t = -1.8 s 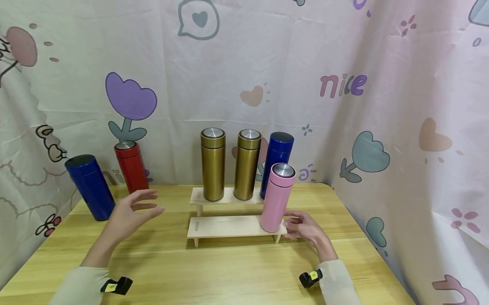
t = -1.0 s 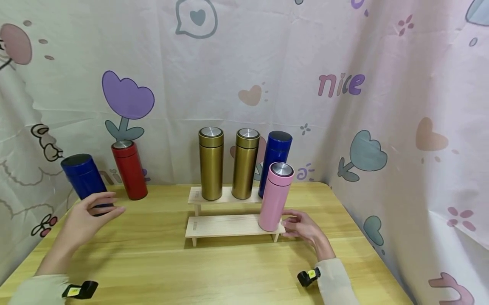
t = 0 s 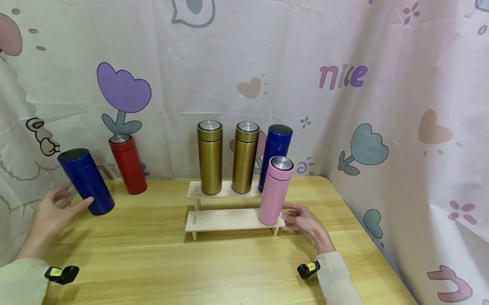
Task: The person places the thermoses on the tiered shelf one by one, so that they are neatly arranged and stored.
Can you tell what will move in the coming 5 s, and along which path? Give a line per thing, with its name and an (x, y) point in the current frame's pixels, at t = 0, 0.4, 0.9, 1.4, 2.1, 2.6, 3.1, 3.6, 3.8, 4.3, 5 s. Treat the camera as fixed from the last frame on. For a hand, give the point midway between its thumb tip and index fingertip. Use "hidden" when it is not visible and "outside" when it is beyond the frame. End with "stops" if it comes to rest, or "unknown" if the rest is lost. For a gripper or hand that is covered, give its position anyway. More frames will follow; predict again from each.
blue thermos: (87, 181) (87, 181) (87, 181) (87, 182) (87, 183) (87, 182) (94, 185) (104, 184) (106, 185) (114, 184) (131, 183)
left hand: (65, 193) (71, 188) (75, 189) (78, 187) (79, 188) (79, 189) (84, 191) (96, 190) (98, 191) (108, 191) (125, 189)

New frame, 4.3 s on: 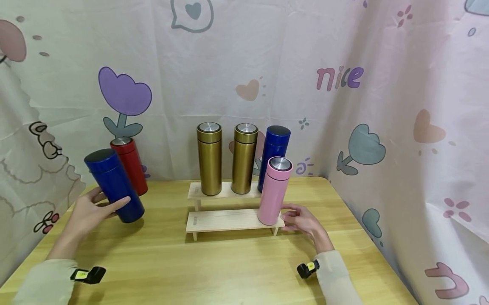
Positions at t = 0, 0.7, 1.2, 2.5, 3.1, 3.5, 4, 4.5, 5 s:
blue thermos: (115, 186) (132, 184) (141, 184) (163, 185) (173, 187) (179, 187) (188, 188) (195, 190) (200, 192)
left hand: (109, 192) (126, 191) (135, 191) (157, 192) (167, 194) (173, 195) (183, 195) (190, 197) (194, 199)

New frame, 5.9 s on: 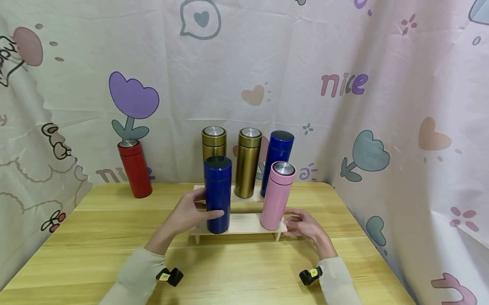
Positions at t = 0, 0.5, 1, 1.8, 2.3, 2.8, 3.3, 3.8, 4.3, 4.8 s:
blue thermos: (218, 195) (227, 194) (235, 194) (243, 193) (246, 194) stops
left hand: (214, 202) (222, 202) (231, 202) (236, 200) (239, 200) stops

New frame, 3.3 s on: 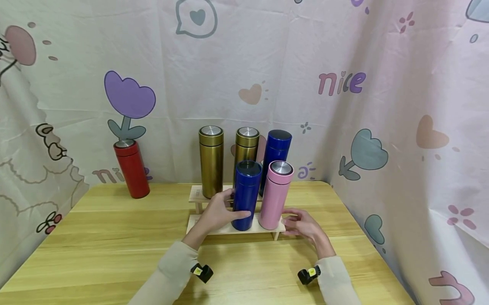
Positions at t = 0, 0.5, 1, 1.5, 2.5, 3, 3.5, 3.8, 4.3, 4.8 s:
left hand: (240, 201) (240, 201) (240, 201) (238, 203) (217, 205) (197, 202) (177, 206) (158, 203) (133, 195) (112, 182)

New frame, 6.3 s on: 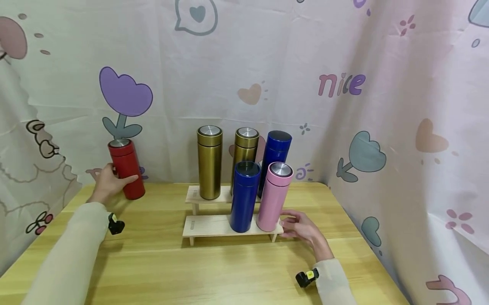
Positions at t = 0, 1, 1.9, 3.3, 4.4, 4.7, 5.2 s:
red thermos: (127, 169) (124, 173) (130, 177) (141, 186) (159, 188) (167, 188) (181, 191)
left hand: (118, 171) (116, 177) (123, 181) (136, 189) (154, 192) (163, 192) (178, 196)

